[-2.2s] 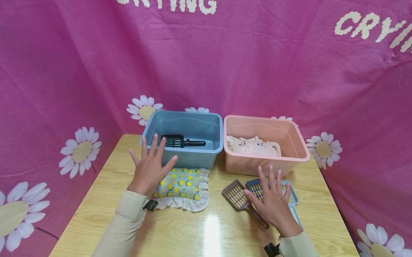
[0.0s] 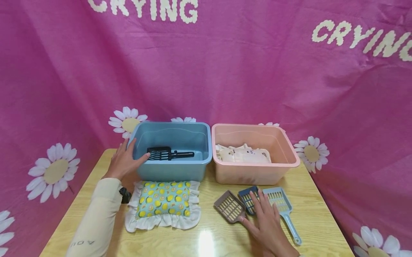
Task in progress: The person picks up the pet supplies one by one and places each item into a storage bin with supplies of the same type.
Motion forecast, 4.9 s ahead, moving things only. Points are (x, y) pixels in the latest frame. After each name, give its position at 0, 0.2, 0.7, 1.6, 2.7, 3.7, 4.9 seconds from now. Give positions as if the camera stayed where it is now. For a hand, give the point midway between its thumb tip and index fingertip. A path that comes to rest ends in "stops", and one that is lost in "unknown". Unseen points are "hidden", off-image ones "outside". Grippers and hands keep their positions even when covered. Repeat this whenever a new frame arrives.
right hand: (246, 201) (245, 203) (247, 208) (246, 213) (249, 217) stops

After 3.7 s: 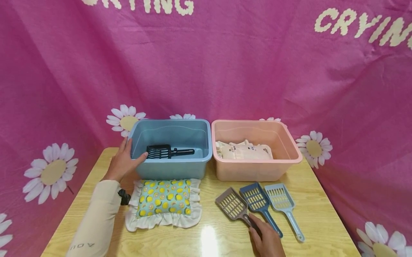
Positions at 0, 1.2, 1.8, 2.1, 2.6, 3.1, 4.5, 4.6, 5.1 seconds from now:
brown litter scoop: (236, 208) (235, 210) (237, 204) (237, 202) (236, 196) (231, 190) (223, 168) (223, 167) (220, 161)
right hand: (250, 217) (250, 215) (251, 211) (253, 208) (253, 204) (248, 195) (242, 175) (242, 173) (238, 166)

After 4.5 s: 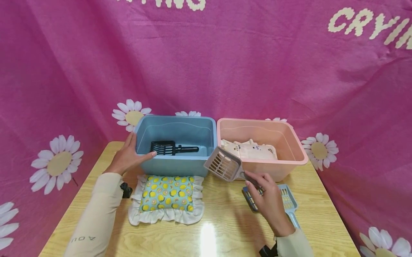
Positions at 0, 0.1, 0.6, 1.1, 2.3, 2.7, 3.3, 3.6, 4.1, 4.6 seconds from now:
brown litter scoop: (229, 167) (228, 166) (225, 160) (221, 155) (216, 142) (210, 138) (203, 132) (200, 132) (193, 134) (185, 136)
right hand: (247, 175) (247, 173) (244, 166) (239, 162) (234, 149) (228, 144) (222, 137) (217, 136) (210, 136) (202, 137)

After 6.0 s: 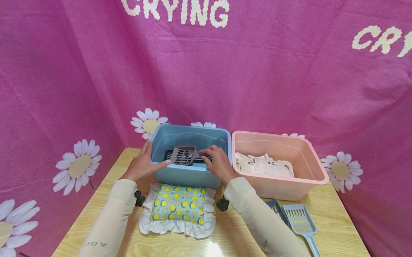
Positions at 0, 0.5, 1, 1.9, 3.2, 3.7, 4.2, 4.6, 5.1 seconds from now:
right hand: (204, 154) (203, 155) (203, 154) (203, 153) (207, 154) (224, 160) (240, 166) (249, 177) (261, 186)

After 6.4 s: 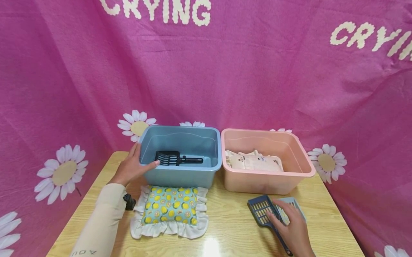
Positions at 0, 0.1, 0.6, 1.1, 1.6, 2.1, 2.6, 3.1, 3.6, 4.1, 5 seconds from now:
right hand: (269, 203) (270, 204) (272, 209) (275, 217) (275, 223) stops

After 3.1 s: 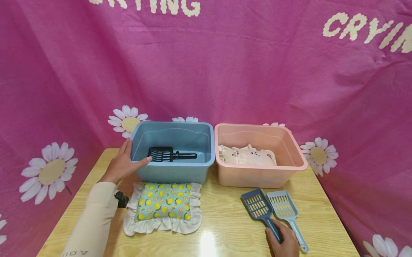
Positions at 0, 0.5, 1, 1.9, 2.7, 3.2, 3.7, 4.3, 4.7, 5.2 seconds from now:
dark blue litter scoop: (260, 208) (259, 210) (259, 209) (257, 210) (253, 209) (251, 208) (249, 203) (245, 200) (243, 198) (239, 189)
right hand: (270, 220) (270, 220) (271, 219) (269, 219) (266, 218) (264, 217) (262, 213) (260, 212) (258, 208) (255, 199)

